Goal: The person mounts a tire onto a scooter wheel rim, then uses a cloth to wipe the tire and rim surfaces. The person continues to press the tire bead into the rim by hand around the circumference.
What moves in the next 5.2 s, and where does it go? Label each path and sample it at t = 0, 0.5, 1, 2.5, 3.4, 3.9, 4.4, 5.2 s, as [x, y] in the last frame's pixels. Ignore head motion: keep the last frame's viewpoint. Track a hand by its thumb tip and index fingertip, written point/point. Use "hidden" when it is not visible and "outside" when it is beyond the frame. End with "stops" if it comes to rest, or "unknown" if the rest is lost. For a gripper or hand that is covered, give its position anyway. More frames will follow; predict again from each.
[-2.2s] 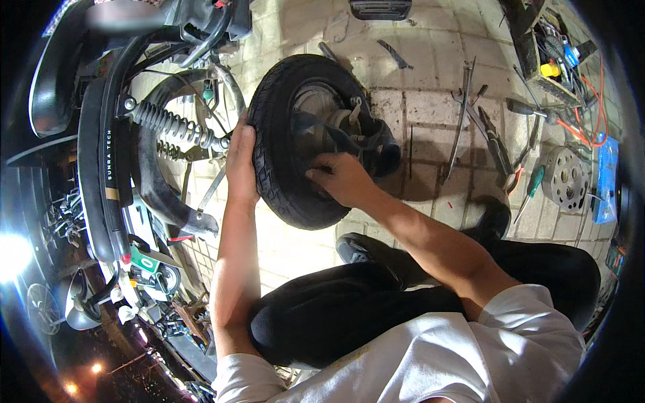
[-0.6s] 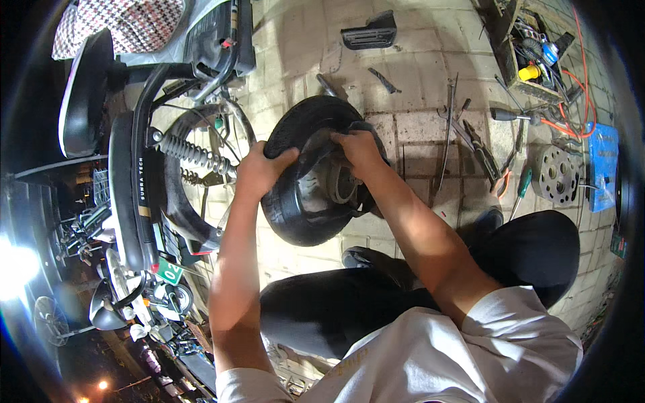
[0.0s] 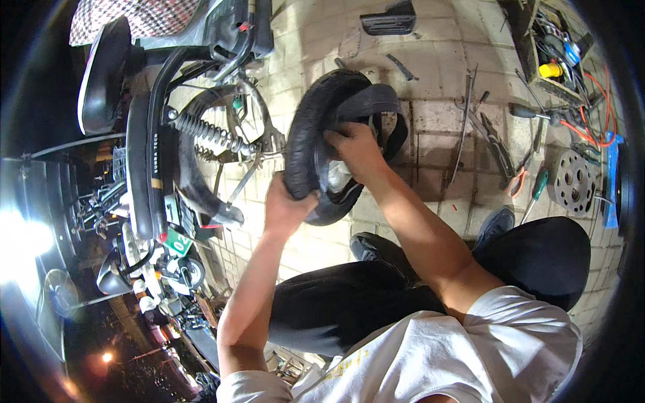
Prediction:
scooter wheel with black tire: [329, 147] [324, 141] [329, 148] [330, 157] [333, 159] [333, 163] [338, 162] [327, 157]
dark rubber inner tube: [365, 107] [370, 112] [358, 111] [361, 124] [366, 134] [368, 140] [361, 145] [341, 129]
left hand: [312, 189]/[294, 176] [279, 138]/[283, 138] [299, 161]/[296, 153] [316, 171]/[299, 161] [320, 179]/[301, 149] [321, 178]/[296, 145] [328, 150]/[303, 138] [295, 144]/[294, 148]
right hand: [323, 131]/[319, 136] [324, 147]/[331, 149] [327, 138]/[324, 146] [341, 140]/[333, 147] [332, 148]/[327, 148] [336, 146]/[322, 162] [379, 151]/[382, 133] [340, 130]/[353, 128]

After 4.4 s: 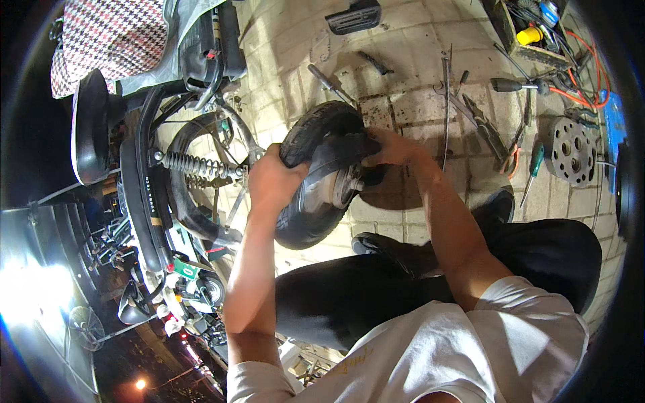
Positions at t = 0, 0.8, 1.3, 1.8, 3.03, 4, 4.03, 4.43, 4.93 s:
dark rubber inner tube: [343, 151] [316, 142] [335, 136] [334, 145] [335, 145] [340, 160] [340, 160] [333, 160] [321, 151]
left hand: [306, 165]/[282, 156] [274, 164]/[277, 166] [279, 172]/[268, 163] [297, 182]/[276, 167] [294, 177]/[276, 162] [303, 207]/[278, 180] [302, 207]/[277, 180] [298, 188]/[279, 166] [297, 194]/[281, 171]
right hand: [361, 154]/[363, 134] [314, 143]/[328, 138] [304, 178]/[308, 180] [315, 180]/[305, 191] [308, 177]/[308, 183] [315, 185]/[316, 189] [314, 186]/[316, 190] [313, 198]/[314, 196] [327, 152]/[332, 139]

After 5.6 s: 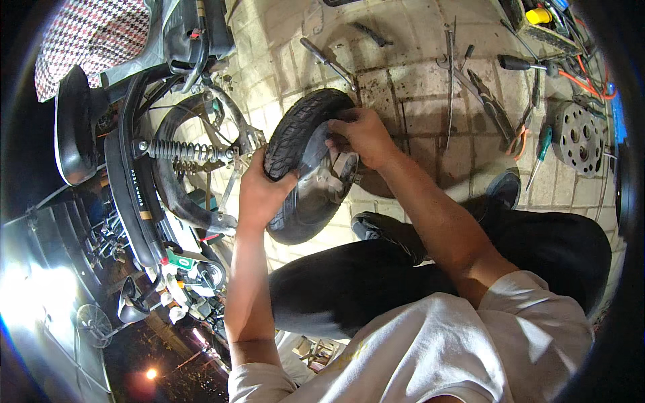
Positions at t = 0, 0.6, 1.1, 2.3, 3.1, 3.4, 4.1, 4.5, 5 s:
scooter wheel with black tire: [309, 165] [312, 166] [312, 169] [316, 168] [308, 158] [311, 155] [316, 149] [312, 149] [313, 159]
dark rubber inner tube: [319, 141] [336, 127] [342, 129] [344, 135] [313, 135] [322, 116] [330, 113] [321, 121] [310, 144]
left hand: [295, 172]/[273, 150] [293, 169]/[275, 149] [299, 181]/[277, 155] [302, 166]/[282, 143] [294, 168]/[278, 155] [291, 164]/[273, 148] [308, 159]/[277, 115] [292, 157]/[271, 117] [293, 159]/[262, 149]
right hand: [330, 120]/[332, 123] [311, 153]/[313, 154] [321, 155]/[310, 155] [358, 139]/[365, 124] [309, 114]/[312, 100] [341, 123]/[347, 114] [348, 111]/[355, 109] [364, 123]/[369, 130] [318, 138]/[316, 134]

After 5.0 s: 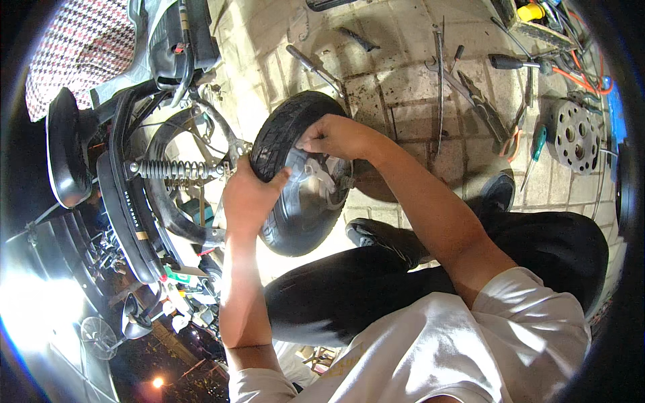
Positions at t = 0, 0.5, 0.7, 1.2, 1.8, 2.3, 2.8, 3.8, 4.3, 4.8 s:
dark rubber inner tube: [298, 157] [304, 153] [292, 161] [288, 168] [295, 165] [302, 155] [305, 153] [303, 153] [312, 153] [308, 155]
left hand: [282, 174]/[250, 166] [273, 213]/[253, 198] [269, 209]/[251, 196] [269, 189]/[245, 178] [275, 186]/[243, 171] [274, 182]/[242, 167] [275, 183]/[245, 168] [274, 181]/[245, 166] [284, 186]/[253, 168] [284, 196]/[262, 180]
right hand: [306, 151]/[304, 147] [319, 149]/[319, 148] [304, 170]/[307, 161] [291, 177]/[306, 162] [292, 167]/[300, 163] [301, 170]/[298, 168] [297, 176]/[297, 175] [288, 180]/[301, 176] [296, 170]/[296, 169] [312, 169]/[296, 179]

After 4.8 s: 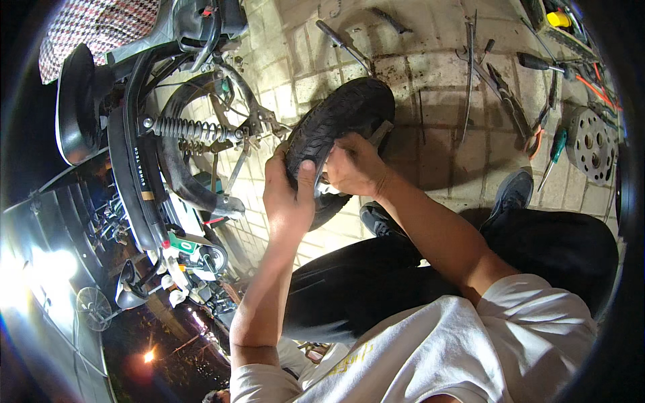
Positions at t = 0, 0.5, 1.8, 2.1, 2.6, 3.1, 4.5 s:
left hand: [308, 162]/[286, 144] [307, 141]/[280, 131] [307, 174]/[273, 163] [307, 160]/[279, 152] [305, 167]/[273, 157] [302, 180]/[277, 147] [304, 176]/[281, 144]
right hand: [341, 136]/[324, 144] [346, 107]/[329, 134] [347, 114]/[308, 123] [366, 106]/[338, 117] [382, 104]/[368, 126] [394, 103]/[367, 103] [315, 150]/[310, 147]

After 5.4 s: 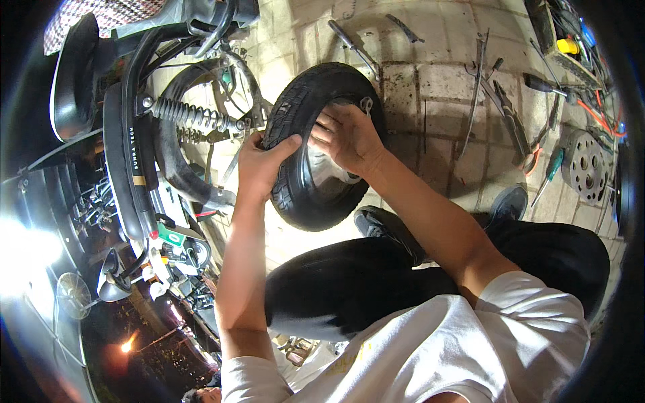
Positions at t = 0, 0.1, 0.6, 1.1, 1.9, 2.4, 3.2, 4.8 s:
left hand: [295, 137]/[281, 135] [298, 132]/[283, 131] [307, 127]/[287, 126] [312, 130]/[292, 130] [309, 149]/[293, 136] [299, 165]/[282, 142] [296, 173]/[269, 157] [306, 172]/[283, 155]
right hand: [341, 103]/[337, 114] [331, 111]/[318, 118] [309, 161]/[309, 168] [312, 165]/[317, 176] [323, 179]/[327, 174] [321, 141]/[301, 123] [345, 108]/[345, 112] [375, 118]/[362, 122]

